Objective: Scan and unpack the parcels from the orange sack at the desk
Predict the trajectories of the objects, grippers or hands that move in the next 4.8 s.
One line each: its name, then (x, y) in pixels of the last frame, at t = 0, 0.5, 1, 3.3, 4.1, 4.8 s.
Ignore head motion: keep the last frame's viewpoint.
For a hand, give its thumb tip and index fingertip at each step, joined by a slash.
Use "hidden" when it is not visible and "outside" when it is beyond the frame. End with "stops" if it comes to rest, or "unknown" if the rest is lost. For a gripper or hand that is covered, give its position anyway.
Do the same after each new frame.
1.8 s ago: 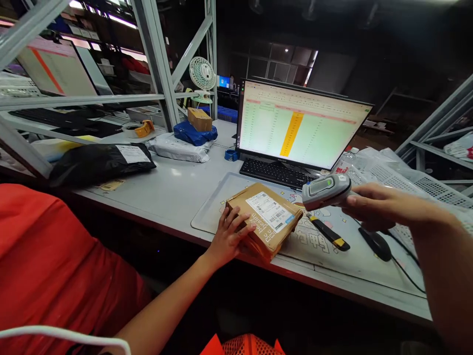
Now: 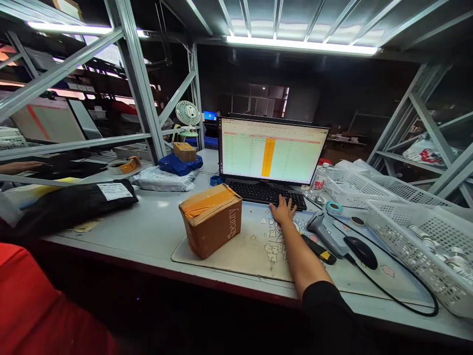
brown cardboard box: (211, 219) (211, 219) (220, 210) (228, 220) (230, 221) (231, 224)
yellow and black utility knife: (319, 250) (311, 244) (303, 238) (286, 231) (275, 232) (218, 201)
right hand: (272, 203)/(281, 195) (274, 210)/(275, 201) (310, 244)/(303, 232) (276, 229)/(277, 214) (262, 227)/(256, 210) (219, 200)/(215, 198)

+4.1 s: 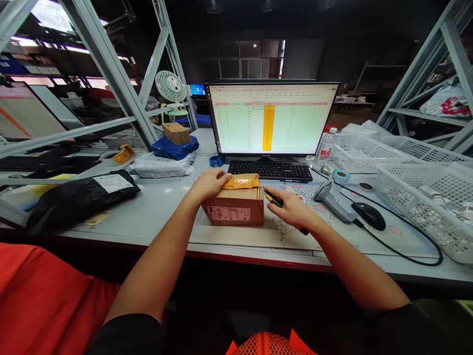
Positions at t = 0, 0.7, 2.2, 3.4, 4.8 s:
yellow and black utility knife: (282, 207) (221, 181) (321, 214) stops
left hand: (230, 175)/(227, 179) (187, 158)/(213, 166) (233, 170)/(227, 183) (234, 200)/(239, 181) (237, 193)/(235, 179)
right hand: (268, 204)/(260, 187) (220, 181)/(215, 179) (246, 185)/(249, 183) (250, 222)/(250, 219) outside

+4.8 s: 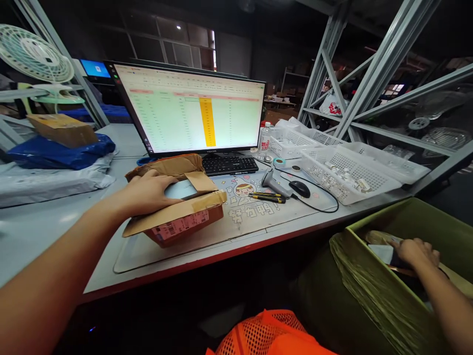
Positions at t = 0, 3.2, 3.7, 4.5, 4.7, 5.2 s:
grey barcode scanner: (274, 183) (274, 183) (271, 182) (251, 202) (250, 177) (270, 178)
pink and light blue product box: (180, 189) (170, 206) (199, 204) (228, 222) (220, 221) (176, 205)
left hand: (183, 196)/(178, 181) (173, 222)/(146, 217) (192, 225)/(170, 211) (203, 229)/(217, 222) (196, 232)/(193, 216) (170, 221)/(150, 212)
right hand: (382, 225)/(405, 243) (321, 181)/(318, 177) (271, 190)/(275, 183) (268, 212)/(267, 207) (260, 188)/(263, 189) (270, 183)/(276, 174)

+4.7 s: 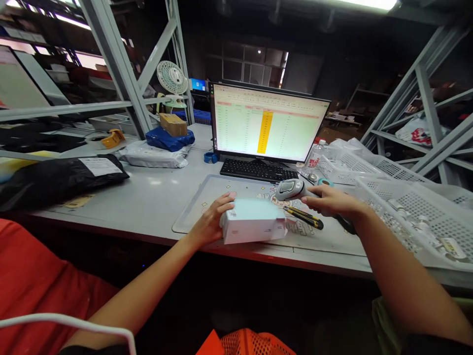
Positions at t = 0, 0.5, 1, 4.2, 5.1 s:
grey barcode scanner: (295, 189) (312, 197) (316, 203) stops
pink and light blue product box: (253, 221) (223, 195) (227, 197) hidden hidden
black plastic mailer with white label: (65, 181) (65, 181) (65, 181) hidden (227, 202)
left hand: (232, 222)/(234, 207) (216, 206)/(204, 194) (217, 208)/(207, 192) unknown
right hand: (300, 202)/(302, 205) (310, 202)/(319, 194) (267, 184)/(275, 174) (251, 215)/(238, 187) (264, 205)/(263, 203)

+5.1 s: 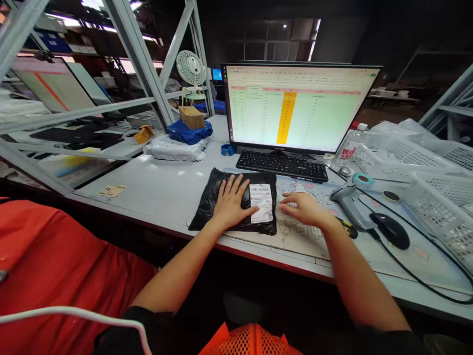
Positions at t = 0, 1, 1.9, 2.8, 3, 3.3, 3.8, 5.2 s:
grey barcode scanner: (352, 206) (317, 188) (347, 188) (351, 202) stops
yellow and black utility knife: (346, 227) (346, 227) (346, 227) (346, 227) (346, 227) (346, 227) (327, 219) (331, 221)
black plastic mailer with white label: (236, 202) (236, 202) (236, 202) (234, 204) (233, 202) (234, 202) (236, 177) (217, 199)
left hand: (256, 207)/(248, 180) (258, 210)/(249, 182) (255, 207)/(249, 182) (253, 205)/(248, 183) (254, 204)/(248, 183) (257, 210)/(253, 187) (217, 178)/(221, 167) (203, 186)/(203, 200)
right hand: (282, 204)/(280, 201) (314, 204)/(317, 204) (335, 188)/(345, 185) (286, 175)/(296, 166) (287, 173)/(296, 165) (309, 205)/(313, 197) (322, 206)/(321, 201) (380, 224)/(379, 218)

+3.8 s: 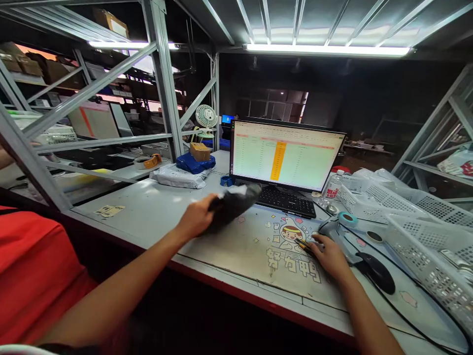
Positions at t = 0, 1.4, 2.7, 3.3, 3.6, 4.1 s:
yellow and black utility knife: (307, 247) (321, 258) stops
black plastic mailer with white label: (233, 206) (211, 227) stops
left hand: (216, 206)/(220, 196) (201, 213)/(198, 227) stops
right hand: (311, 241)/(311, 237) (369, 265)/(368, 258) (369, 264)/(369, 256) stops

